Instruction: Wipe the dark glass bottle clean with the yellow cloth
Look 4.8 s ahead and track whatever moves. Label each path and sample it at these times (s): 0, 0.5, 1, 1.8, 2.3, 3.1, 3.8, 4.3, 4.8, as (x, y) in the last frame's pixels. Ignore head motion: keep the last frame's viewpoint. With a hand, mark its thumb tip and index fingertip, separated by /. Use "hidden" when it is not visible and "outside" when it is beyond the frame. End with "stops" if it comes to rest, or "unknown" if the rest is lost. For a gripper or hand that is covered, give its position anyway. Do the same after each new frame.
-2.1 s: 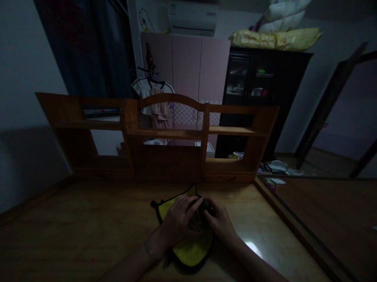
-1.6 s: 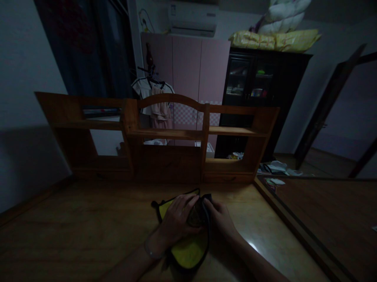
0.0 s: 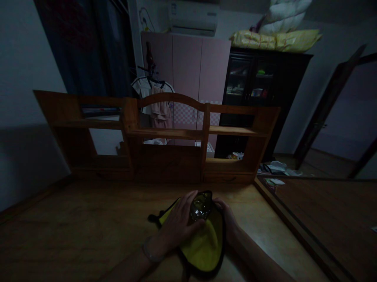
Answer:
dark glass bottle: (201, 208) (198, 204) (198, 203) (194, 200) (195, 203) (194, 201) (193, 201) (195, 201) (197, 202)
yellow cloth with black trim: (197, 237) (194, 234) (193, 232) (191, 231) (190, 232) (192, 233) (191, 231) (192, 231) (194, 233)
left hand: (202, 222)/(196, 193) (199, 216)/(192, 190) (197, 215)/(199, 195) (196, 210)/(189, 187) (196, 211)/(193, 190) (199, 214)/(188, 186) (198, 213)/(186, 187) (196, 212)/(186, 187) (195, 212)/(190, 189)
right hand: (211, 201)/(206, 203) (210, 202)/(204, 200) (208, 202)/(202, 194) (204, 206)/(201, 195) (205, 202)/(200, 195) (207, 199)/(200, 197) (204, 207)/(198, 198) (207, 201)/(201, 197) (207, 201)/(200, 198)

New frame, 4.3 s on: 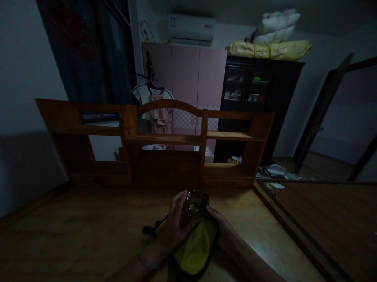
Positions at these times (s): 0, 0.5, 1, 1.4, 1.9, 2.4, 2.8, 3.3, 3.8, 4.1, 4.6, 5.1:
dark glass bottle: (194, 207) (196, 208) (198, 215) (198, 224) (193, 214) (193, 215) (195, 213) (195, 215) stops
yellow cloth with black trim: (190, 239) (193, 241) (194, 244) (195, 250) (192, 246) stops
left hand: (195, 219)/(185, 193) (194, 219)/(188, 195) (199, 230)/(203, 208) (202, 238)/(202, 207) (197, 227)/(190, 198) (197, 228)/(188, 199) (197, 229)/(188, 198) (198, 229)/(192, 199) stops
right hand: (206, 207)/(200, 203) (206, 207)/(199, 204) (203, 210)/(200, 204) (203, 212)/(203, 214) (205, 207)/(197, 208) (205, 206)/(191, 209) (205, 206)/(193, 207) (206, 205)/(195, 205) (207, 207)/(197, 204) stops

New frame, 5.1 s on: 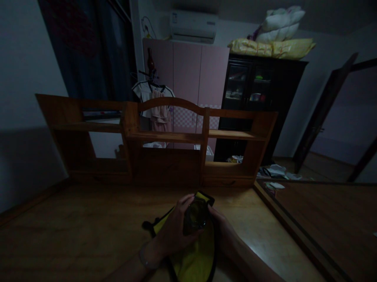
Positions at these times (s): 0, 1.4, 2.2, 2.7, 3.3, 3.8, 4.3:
dark glass bottle: (196, 216) (200, 220) (201, 219) (202, 220) (201, 220) (200, 218) (196, 214)
left hand: (199, 230)/(193, 199) (201, 234)/(204, 206) (197, 232)/(203, 207) (193, 232)/(206, 210) (193, 232)/(205, 208) (200, 231)/(200, 203) (202, 232)/(191, 197)
right hand: (207, 206)/(199, 204) (204, 216)/(201, 206) (206, 214)/(204, 201) (208, 213)/(204, 200) (206, 213)/(201, 207) (209, 209)/(203, 208) (210, 207)/(201, 208)

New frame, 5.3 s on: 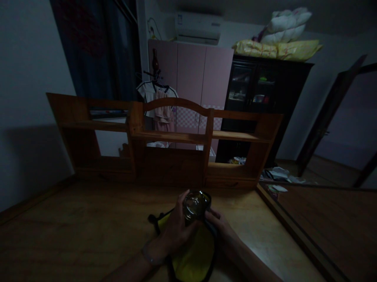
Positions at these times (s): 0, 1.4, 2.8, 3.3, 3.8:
dark glass bottle: (194, 206) (208, 223) (197, 216) (192, 209) (193, 208)
left hand: (198, 220)/(187, 192) (199, 232)/(219, 230) (200, 230)/(199, 203) (200, 224)/(190, 196) (201, 225)/(189, 193)

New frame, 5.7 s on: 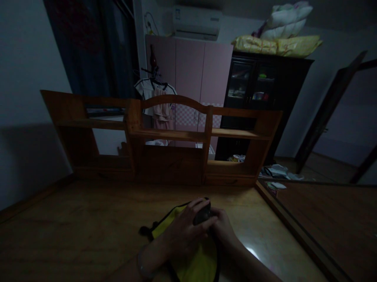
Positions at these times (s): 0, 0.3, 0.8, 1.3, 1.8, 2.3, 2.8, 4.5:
dark glass bottle: (202, 217) (201, 219) (203, 217) (204, 215) (204, 222) (203, 224) (203, 223) (197, 208)
yellow cloth with black trim: (191, 245) (193, 244) (193, 242) (188, 235) (187, 233) (189, 236) (190, 243) (190, 230)
left hand: (201, 232)/(216, 221) (206, 236)/(203, 201) (208, 234)/(204, 201) (202, 228)/(211, 211) (207, 240)/(208, 208) (209, 247)/(205, 205) (205, 237)/(209, 212) (203, 222)/(195, 193)
right hand: (203, 218)/(200, 217) (205, 211)/(202, 212) (208, 205)/(204, 211) (202, 216)/(201, 207) (202, 216)/(201, 206) (205, 211)/(201, 206) (208, 209)/(201, 210) (214, 201)/(202, 201)

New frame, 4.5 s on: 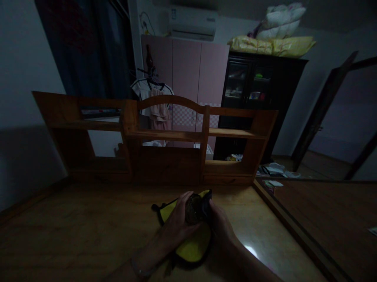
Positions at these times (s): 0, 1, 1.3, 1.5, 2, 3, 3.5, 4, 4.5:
dark glass bottle: (195, 208) (198, 221) (197, 217) (195, 218) (199, 220) stops
yellow cloth with black trim: (188, 230) (189, 236) stops
left hand: (201, 222)/(192, 194) (201, 234)/(202, 204) (200, 228)/(198, 200) (199, 229)/(198, 201) (195, 229)/(205, 209) (200, 232)/(203, 208) stops
right hand: (211, 201)/(199, 201) (205, 211)/(200, 206) (202, 210)/(199, 202) (201, 217)/(199, 201) (200, 215)/(199, 199) (202, 212)/(199, 202) (200, 216)/(200, 202) (204, 218)/(201, 201) (202, 214)/(199, 202)

